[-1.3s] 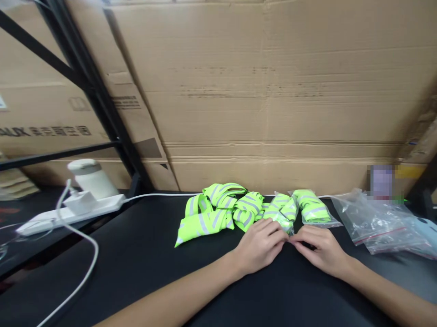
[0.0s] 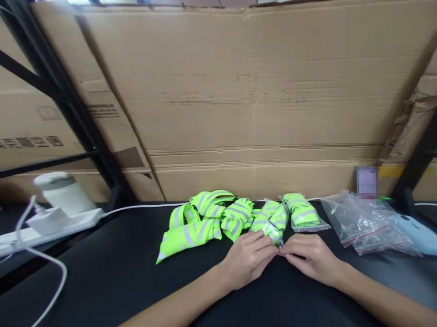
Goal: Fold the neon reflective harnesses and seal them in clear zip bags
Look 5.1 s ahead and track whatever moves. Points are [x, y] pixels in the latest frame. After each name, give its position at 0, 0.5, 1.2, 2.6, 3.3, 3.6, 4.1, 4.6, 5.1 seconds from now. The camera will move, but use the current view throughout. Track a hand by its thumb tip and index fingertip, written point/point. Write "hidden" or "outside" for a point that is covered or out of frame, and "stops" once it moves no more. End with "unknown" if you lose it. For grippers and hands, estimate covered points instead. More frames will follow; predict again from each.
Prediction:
neon harness in clear zip bag: [270, 223] [275, 223] [276, 212] stops
neon reflective harness: [237, 218] [237, 218] [237, 218] [237, 218] [237, 218] [244, 216] [254, 220] [277, 241] [288, 270]
empty clear zip bag: [352, 218] [352, 218] [352, 218] [327, 212] stops
left hand: [276, 249]/[279, 253] [261, 240]/[262, 245] [266, 238]/[272, 228] [239, 230]/[242, 208] [249, 227]/[244, 208] [240, 226]/[241, 205] [245, 217]/[248, 207] [259, 230]/[255, 219] [275, 299]/[292, 261]
right hand: [286, 253]/[280, 256] [296, 241]/[293, 246] [292, 234]/[288, 223] [324, 205]/[324, 198] [303, 236]/[294, 230] [305, 232]/[297, 225] [283, 262]/[290, 215] [282, 261]/[276, 227] [282, 287]/[284, 263]

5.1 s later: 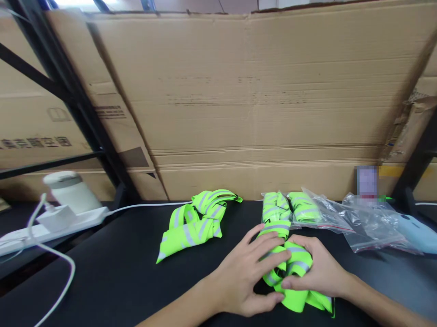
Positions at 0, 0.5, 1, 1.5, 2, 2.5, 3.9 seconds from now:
neon reflective harness: [288, 266] [276, 249] [274, 249] [269, 249] [265, 246] [270, 235] [260, 278]
left hand: [275, 294]/[293, 258] [238, 227]/[255, 221] [245, 218]/[240, 232] [232, 217]/[236, 216] [232, 207]/[233, 216] [232, 214]/[237, 205] [218, 276]/[246, 246]
right hand: [283, 283]/[285, 260] [300, 270]/[290, 248] [296, 273]/[297, 256] [297, 277]/[296, 251] [298, 271]/[291, 243] [308, 257]/[305, 233] [329, 297]/[302, 275]

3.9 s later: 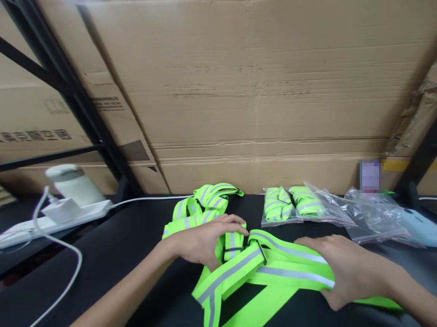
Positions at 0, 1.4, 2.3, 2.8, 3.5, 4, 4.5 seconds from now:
neon reflective harness: [263, 268] [277, 229] [284, 243] [283, 249] [282, 253] [282, 255] [290, 241]
left hand: [220, 267]/[247, 238] [238, 223]/[244, 219] [229, 266]/[225, 249] [216, 277]/[221, 254] [201, 284]/[212, 255] [216, 255]/[222, 228] [313, 286]/[310, 237]
right hand: [329, 287]/[304, 266] [312, 270]/[297, 250] [353, 279]/[343, 265] [366, 284]/[351, 265] [380, 294]/[368, 263] [380, 285]/[366, 248] [344, 253]/[337, 218]

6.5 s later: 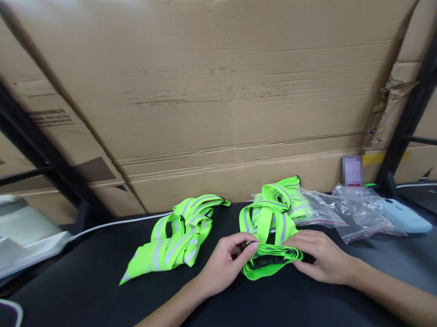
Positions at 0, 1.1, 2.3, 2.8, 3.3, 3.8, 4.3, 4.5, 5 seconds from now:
neon reflective harness: [270, 236] [276, 244] [276, 257] [274, 256] [273, 254] [272, 255] [273, 262] [272, 262] [265, 261]
left hand: [259, 245]/[260, 249] [266, 273]/[266, 258] [264, 263]/[262, 264] [270, 305]/[268, 267] [265, 283]/[264, 271] [265, 271]/[263, 265] [264, 281]/[260, 231] [263, 273]/[264, 243] [260, 265]/[258, 262]
right hand: [294, 259]/[281, 251] [300, 270]/[292, 256] [296, 267]/[291, 259] [296, 292]/[285, 275] [297, 265]/[289, 257] [297, 283]/[282, 255] [292, 275]/[279, 256] [291, 272]/[279, 251] [288, 296]/[275, 267]

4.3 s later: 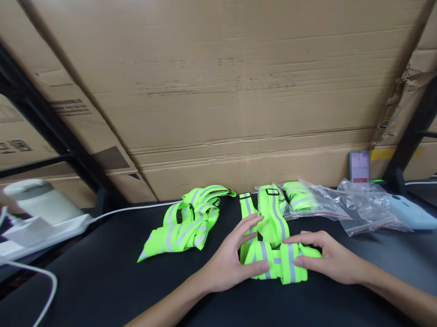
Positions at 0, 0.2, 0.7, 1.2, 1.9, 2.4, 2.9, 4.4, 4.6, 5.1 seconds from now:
neon reflective harness: [277, 249] [275, 249] [268, 248] [267, 250] [265, 263] [259, 276] [253, 282] [262, 285] [261, 282] [263, 279]
left hand: [267, 265]/[265, 220] [267, 258]/[268, 231] [264, 250]/[262, 248] [255, 234]/[250, 254] [253, 223]/[250, 221] [277, 205]/[271, 209] [259, 225]/[255, 209] [263, 222]/[267, 218] [258, 217]/[265, 212] [279, 214]/[269, 217]
right hand: [294, 260]/[282, 244] [293, 258]/[282, 239] [290, 280]/[278, 253] [290, 260]/[279, 247] [291, 271]/[277, 259] [292, 309]/[276, 297] [290, 279]/[272, 270] [290, 311]/[277, 303] [289, 309]/[276, 297] [289, 301]/[274, 291]

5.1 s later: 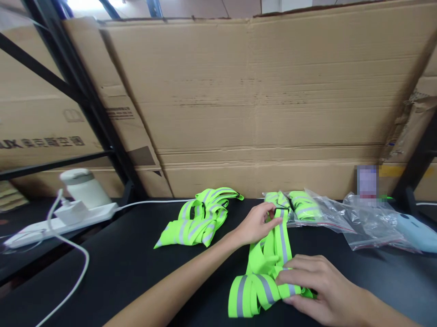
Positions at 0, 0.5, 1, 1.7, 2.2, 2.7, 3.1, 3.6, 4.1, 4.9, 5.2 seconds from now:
neon reflective harness: [265, 277] [302, 261] [289, 255] [287, 256] [286, 257] [290, 263] [286, 259] [291, 261] [297, 263] [289, 276] [292, 258]
empty clear zip bag: [330, 213] [330, 213] [330, 213] [330, 213] [330, 213] [330, 213] [330, 213] [330, 213] [330, 213] [253, 213] [248, 215]
left hand: [284, 219]/[274, 221] [291, 245]/[293, 248] [294, 264]/[299, 260] [280, 240]/[283, 215] [274, 229]/[268, 224] [277, 267]/[289, 252] [274, 281]/[284, 258] [287, 274]/[293, 255] [311, 215]/[305, 226] [257, 223]/[258, 225] [259, 236]/[265, 236]
right hand: [288, 298]/[275, 288] [296, 254]/[295, 249] [307, 259]/[290, 246] [309, 253]/[290, 246] [308, 257]/[289, 247] [297, 254]/[289, 243] [304, 254]/[288, 247] [292, 272]/[284, 245] [299, 277]/[291, 255] [293, 289]/[284, 264] [297, 266]/[289, 246]

